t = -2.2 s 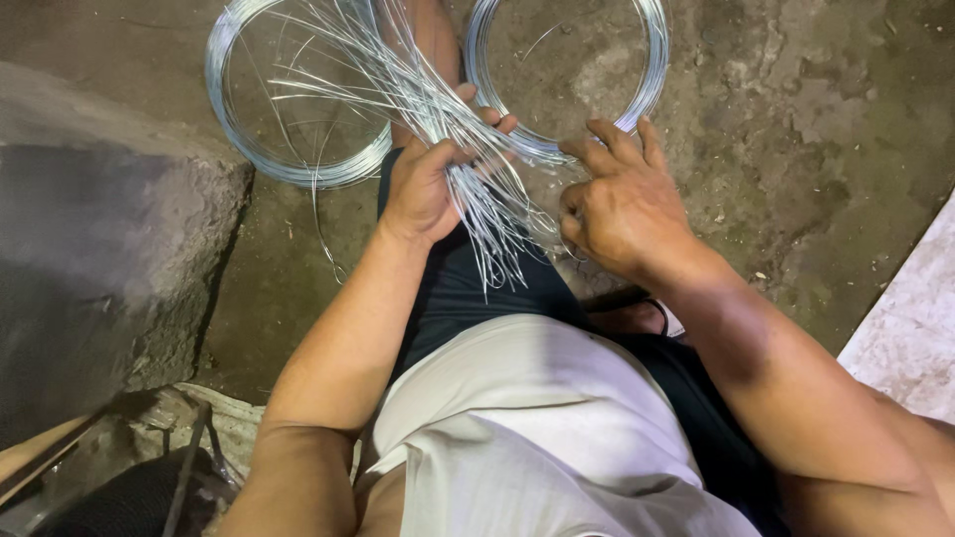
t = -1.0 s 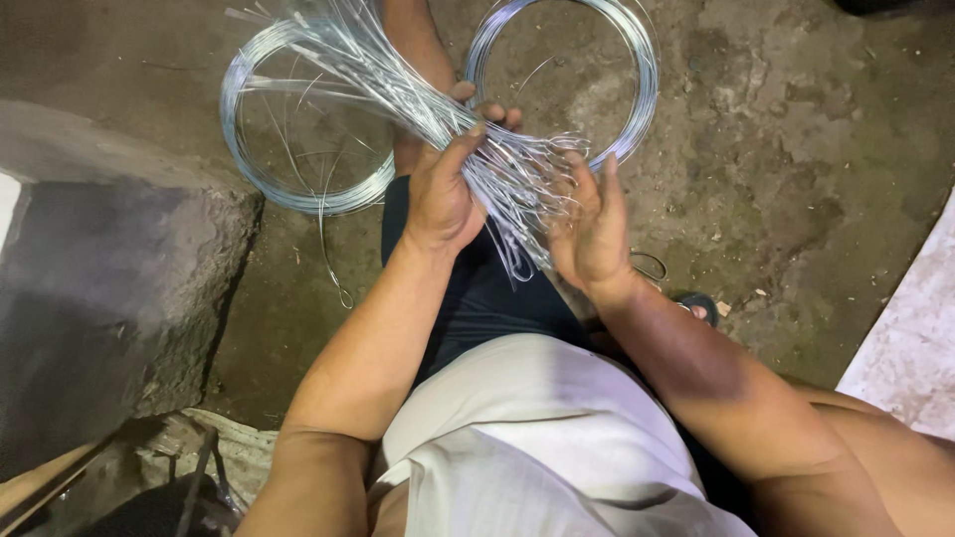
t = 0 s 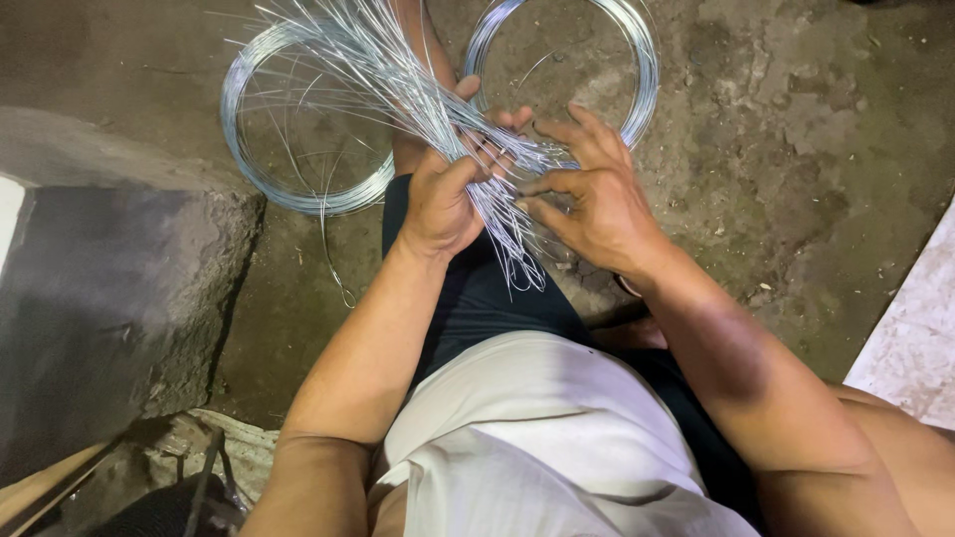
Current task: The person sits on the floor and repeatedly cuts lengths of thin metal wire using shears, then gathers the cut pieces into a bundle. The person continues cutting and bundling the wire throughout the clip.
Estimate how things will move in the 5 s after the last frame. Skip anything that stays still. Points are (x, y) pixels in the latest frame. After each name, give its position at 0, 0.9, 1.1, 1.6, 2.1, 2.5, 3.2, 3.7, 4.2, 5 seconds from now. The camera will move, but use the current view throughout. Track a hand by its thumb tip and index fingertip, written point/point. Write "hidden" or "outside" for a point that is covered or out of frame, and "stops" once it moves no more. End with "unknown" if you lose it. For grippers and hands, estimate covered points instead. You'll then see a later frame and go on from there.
large bundle of cut wires: (436, 122) (470, 159) (496, 159) (525, 180) (513, 178) (495, 177) (493, 185) (513, 181) (526, 189) (544, 196)
left hand: (486, 162)/(474, 84) (489, 196)/(517, 141) (506, 211)/(544, 172) (520, 228)/(571, 201) (521, 181)/(559, 185) (511, 185)/(538, 165) (471, 167)/(525, 169) (515, 205)/(534, 221) (525, 216)/(543, 236) (535, 236)/(550, 250)
right hand: (526, 211)/(524, 193) (587, 164)/(578, 145) (645, 83)/(665, 32) outside unknown

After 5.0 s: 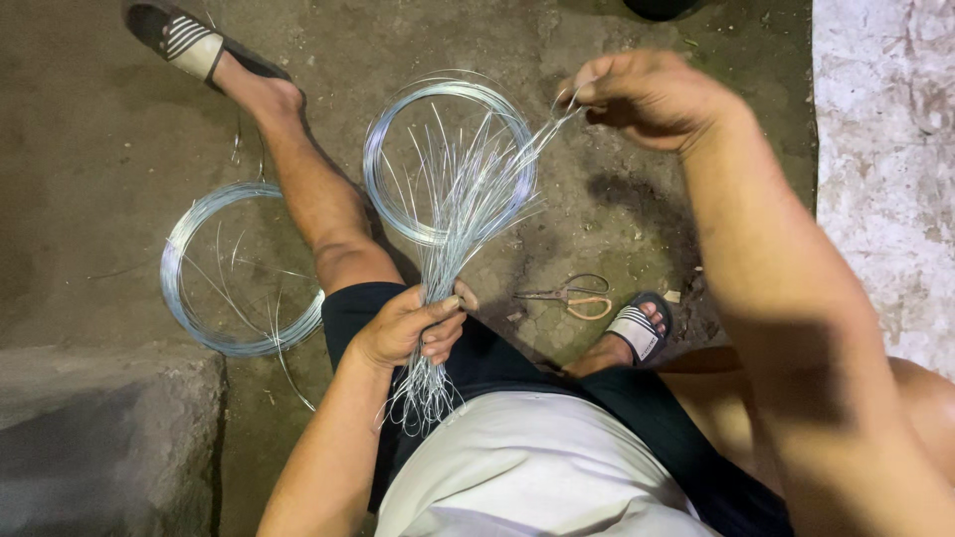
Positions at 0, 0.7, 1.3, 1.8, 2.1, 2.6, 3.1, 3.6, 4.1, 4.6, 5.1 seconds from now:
large bundle of cut wires: (445, 265) (406, 275) (434, 268) (457, 270) (465, 271) (456, 269) (406, 264) (352, 231) (330, 220) (343, 196) (347, 196)
left hand: (450, 300)/(469, 306) (392, 265)/(438, 242) (446, 305)/(462, 306) (465, 316)/(480, 320) (470, 324)/(483, 326) (463, 308)/(477, 313) (406, 244)/(438, 252) (364, 205)/(378, 207) (347, 192)/(368, 202) (400, 183)/(408, 179) (414, 184)/(413, 172)
right hand: (589, 87)/(586, 93) (477, 356)/(467, 346) (539, 117)/(537, 82) (510, 153)/(499, 159) (527, 173)/(509, 168) (618, 32)/(617, 32) (576, 89)/(581, 72) (461, 288)/(450, 231) (505, 189)/(462, 174) (553, 173)/(516, 156) (496, 182)/(459, 160)

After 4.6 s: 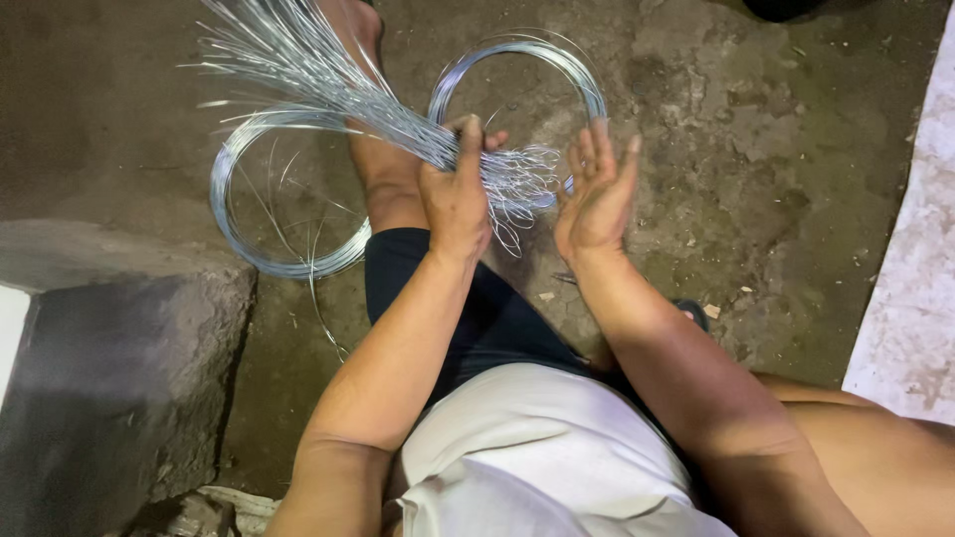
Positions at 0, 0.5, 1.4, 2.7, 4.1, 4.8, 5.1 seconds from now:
large bundle of cut wires: (410, 131) (413, 132) (576, 199) (590, 199) (459, 141) stops
left hand: (473, 129)/(481, 126) (487, 132)/(486, 120) (546, 263)/(540, 252) (543, 226)/(538, 217) (496, 144)/(489, 131) (491, 145)/(481, 129) (486, 144)/(472, 126)
right hand: (634, 150)/(593, 124) (574, 147)/(536, 116) (604, 109)/(577, 103) (690, 93)/(663, 119) (554, 180)/(551, 171) (543, 202)/(543, 206) (563, 180)/(564, 189)

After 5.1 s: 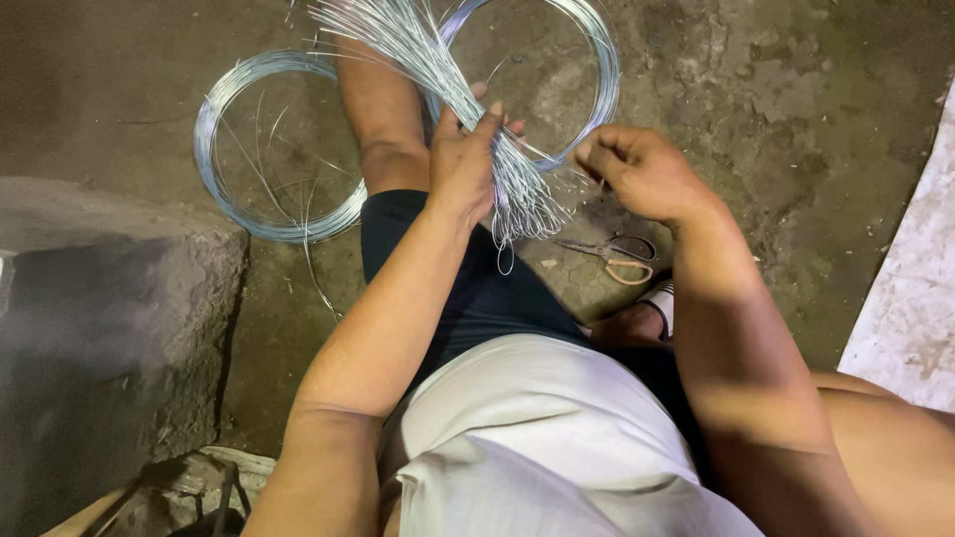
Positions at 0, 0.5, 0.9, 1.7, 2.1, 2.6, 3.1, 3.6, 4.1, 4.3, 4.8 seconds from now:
large bundle of cut wires: (463, 104) (467, 110) (427, 98) (413, 88) (396, 86) (397, 99) (413, 108) (443, 117) (445, 124) (467, 128) (480, 128)
single wire piece: hidden hidden hidden hidden hidden (687, 176) (658, 188) (643, 194) (632, 198) (633, 211) (667, 173)
left hand: (499, 110)/(484, 89) (498, 111)/(492, 98) (456, 91)/(454, 81) (450, 87)/(430, 57) (429, 83)/(421, 58) (420, 92)/(421, 80) (438, 112)/(449, 109) (454, 119)/(466, 119) (463, 131)/(474, 131) (485, 135)/(493, 130) (503, 135)/(504, 122)
right hand: (581, 153)/(581, 163) (554, 192)/(540, 166) (535, 248)/(543, 198) (542, 191)/(547, 180) (611, 138)/(604, 143) (922, 76)/(897, 91) (538, 179)/(536, 169) (670, 226)/(669, 214) (672, 234)/(673, 231) (670, 235)/(673, 230) (690, 188)/(694, 189)

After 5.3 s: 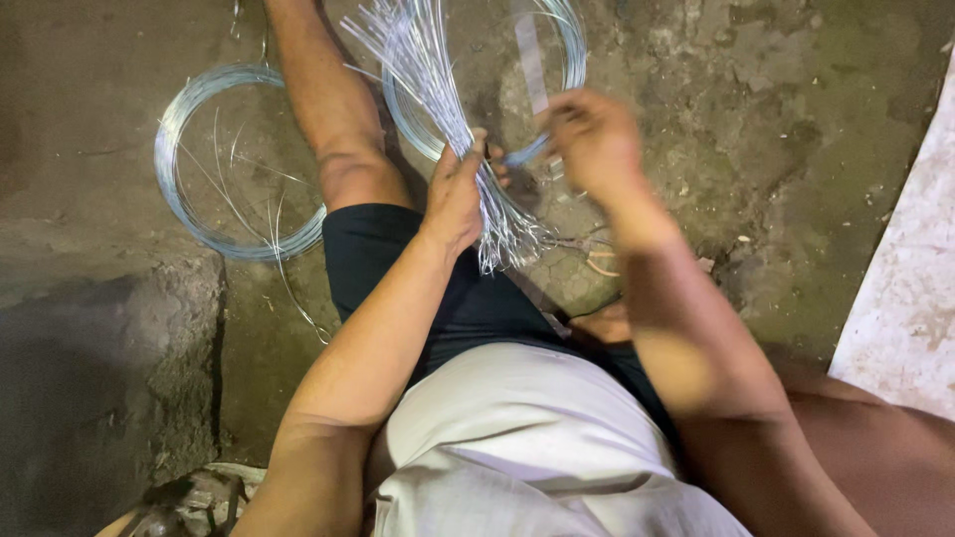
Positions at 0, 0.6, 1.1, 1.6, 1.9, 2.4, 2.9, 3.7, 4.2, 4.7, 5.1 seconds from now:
large bundle of cut wires: (458, 137) (466, 148) (471, 145) (473, 176) (475, 189) (479, 181) (468, 196) (249, 294) (272, 376) stops
small bunch of looped wires: (278, 254) (278, 254) (278, 254) (278, 254) (278, 254) (278, 254) (278, 254) (278, 254) (278, 254) (278, 254) (269, 297)
left hand: (473, 142)/(482, 135) (481, 147)/(491, 147) (483, 109)/(479, 132) (446, 106)/(455, 137) (430, 102)/(446, 134) (419, 99)/(440, 127) (406, 117)/(434, 130) (256, 301)/(256, 294) (282, 376)/(225, 384) (315, 307)/(311, 301) (301, 330)/(293, 328)
right hand: (559, 119)/(549, 113) (485, 242)/(496, 180) (523, 219)/(527, 198) (513, 272)/(499, 270) (515, 281)/(505, 278) (529, 270)/(526, 266) (529, 297)/(515, 301) (460, 236)/(451, 213) (553, 205)/(548, 197) (565, 210)/(562, 203) (570, 221)/(568, 215)

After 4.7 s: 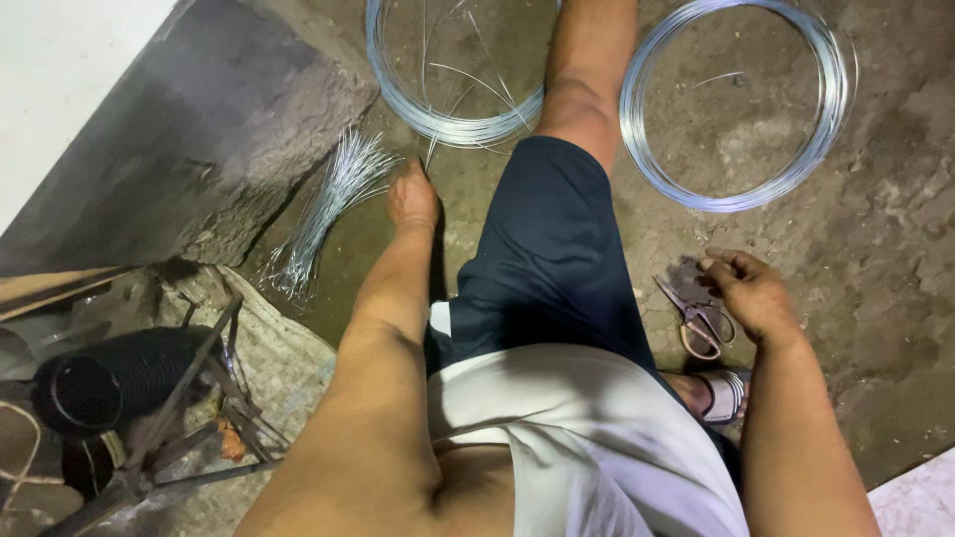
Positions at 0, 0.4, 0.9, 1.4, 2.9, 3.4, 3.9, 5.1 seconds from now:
small bunch of looped wires: (436, 134) (412, 136) (421, 125) (396, 19) (495, 20) (626, 76) (566, 53) hidden
left hand: (417, 173)/(416, 165) (404, 184)/(396, 177) (410, 160)/(404, 160) (386, 48)/(380, 40) (499, 6)/outside (645, 84)/(657, 90) (558, 89)/(557, 81) (300, 36)/outside
right hand: (707, 265)/(704, 257) (697, 276)/(694, 269) (699, 277)/(694, 269) (690, 281)/(696, 272) (711, 164)/(671, 154) (666, 158)/(638, 174) (644, 184)/(621, 175) outside

